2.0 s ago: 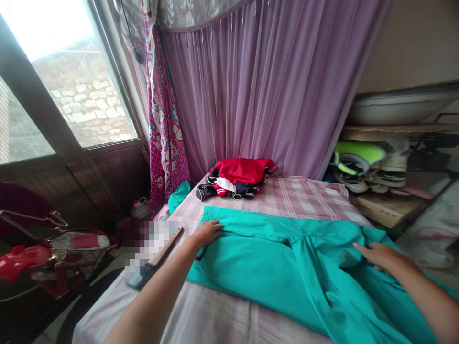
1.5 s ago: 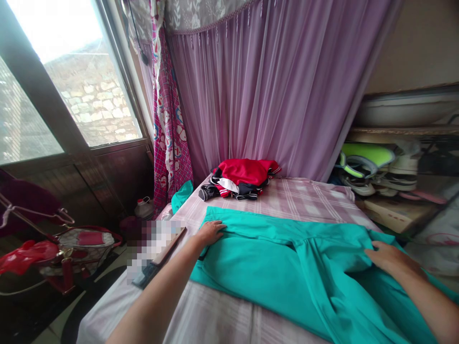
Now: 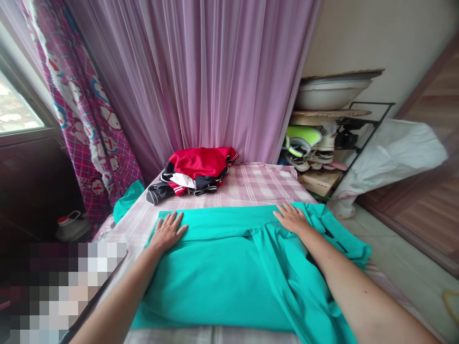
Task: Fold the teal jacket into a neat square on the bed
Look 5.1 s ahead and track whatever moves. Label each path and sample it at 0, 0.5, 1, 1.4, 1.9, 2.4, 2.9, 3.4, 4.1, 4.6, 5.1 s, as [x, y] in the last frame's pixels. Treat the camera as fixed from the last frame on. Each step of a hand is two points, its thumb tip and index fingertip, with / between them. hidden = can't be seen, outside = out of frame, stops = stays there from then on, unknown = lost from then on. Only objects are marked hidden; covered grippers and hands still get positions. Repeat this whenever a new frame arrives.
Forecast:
teal jacket: [255, 268] [255, 268] [255, 268] [255, 268] [260, 273] [254, 280] [246, 269] [258, 260] [266, 260] [267, 271] [254, 258]
left hand: [185, 226]/[182, 213] [196, 236]/[195, 224] [198, 249]/[194, 232] [198, 250]/[195, 233] [196, 248]/[194, 233] [195, 247]/[194, 233] [235, 301]/[219, 247] outside/[227, 278] [193, 328]/[209, 296] [158, 271]/[170, 259] [171, 223]/[164, 218]
right hand: [275, 212]/[278, 205] [245, 236]/[241, 223] [251, 248]/[246, 235] [278, 242]/[273, 234] [326, 292]/[323, 292] [292, 255]/[292, 257] [247, 222]/[240, 218] [291, 228]/[290, 227] [291, 226]/[292, 228] [300, 225]/[300, 229] [280, 215]/[275, 213]

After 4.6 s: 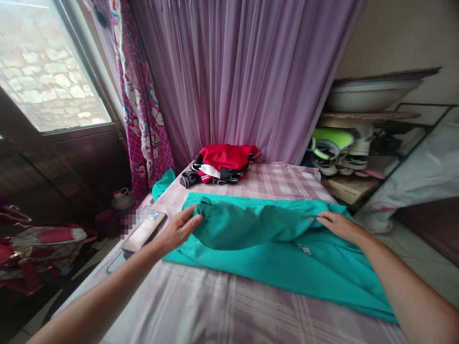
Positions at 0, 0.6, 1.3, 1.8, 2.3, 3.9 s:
teal jacket: [276, 244] [266, 238] [264, 240] [271, 243] [273, 241] [277, 243]
left hand: [202, 214]/[204, 216] [200, 201]/[193, 197] [199, 186]/[195, 190] [194, 197]/[193, 195] [214, 207]/[214, 201] [222, 213]/[215, 201]
right hand: [314, 217]/[314, 222] [294, 205]/[290, 205] [269, 227]/[261, 230] [277, 229]/[272, 228] [286, 219]/[285, 212] [290, 207]/[297, 204]

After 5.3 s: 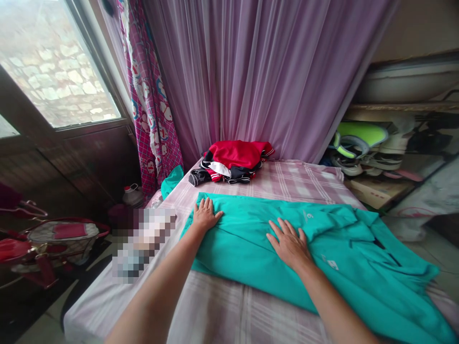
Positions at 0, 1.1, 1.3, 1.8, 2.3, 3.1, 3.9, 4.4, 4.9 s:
rose-gold smartphone: [154, 232] [154, 232] [154, 232] [154, 232] [154, 232] [154, 232] [154, 232] [156, 228] [165, 220]

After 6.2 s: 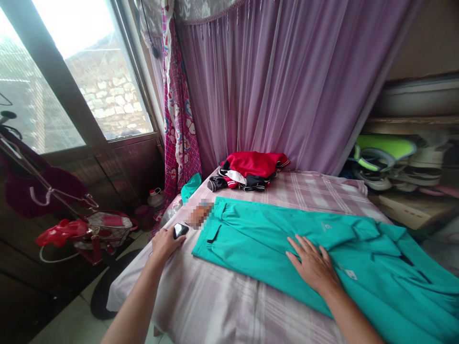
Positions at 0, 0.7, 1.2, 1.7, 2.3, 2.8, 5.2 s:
black smartphone: [172, 236] [173, 235] [173, 235] [173, 235] [173, 234] [164, 241] [172, 240]
left hand: [183, 235]/[174, 230] [184, 234]/[175, 225] [183, 234]/[171, 221] [183, 234]/[171, 222] [183, 234]/[173, 224] [190, 228]/[185, 224] [215, 211]/[210, 216]

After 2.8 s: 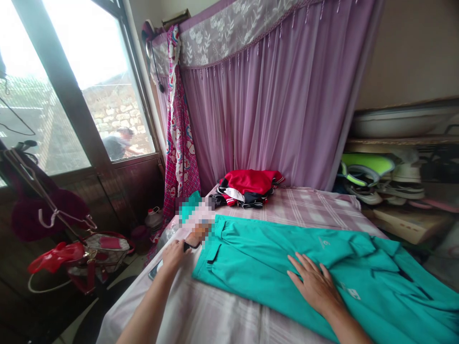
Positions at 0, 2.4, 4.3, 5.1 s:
teal jacket: [312, 272] [312, 276] [336, 285] [335, 284]
left hand: [190, 249]/[185, 244] [215, 230]/[210, 235] [333, 252]/[323, 251] [278, 251]/[269, 234]
right hand: [290, 272]/[288, 257] [290, 272]/[288, 258] [341, 276]/[335, 263] [304, 275]/[310, 261]

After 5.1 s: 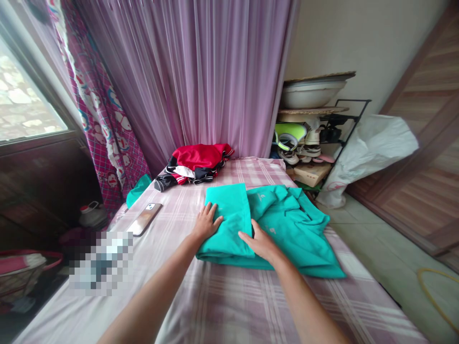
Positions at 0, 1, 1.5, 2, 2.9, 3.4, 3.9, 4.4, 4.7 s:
teal jacket: [262, 229] [265, 231] [240, 219] [241, 227] [236, 233] [236, 218] [238, 221] [234, 222] [234, 222]
left hand: [222, 217]/[216, 205] [215, 209]/[207, 201] [196, 235]/[187, 224] [191, 224]/[192, 226] [209, 217]/[206, 215] [205, 202]/[203, 199] [229, 228]/[230, 216] [234, 232]/[233, 216] [224, 235]/[226, 220]
right hand: [239, 231]/[246, 219] [304, 221]/[308, 217] [248, 177]/[249, 167] [267, 202]/[271, 196] [271, 233]/[268, 227] [265, 208]/[269, 207] [261, 214]/[261, 203] [241, 233]/[241, 220] [245, 236]/[243, 222]

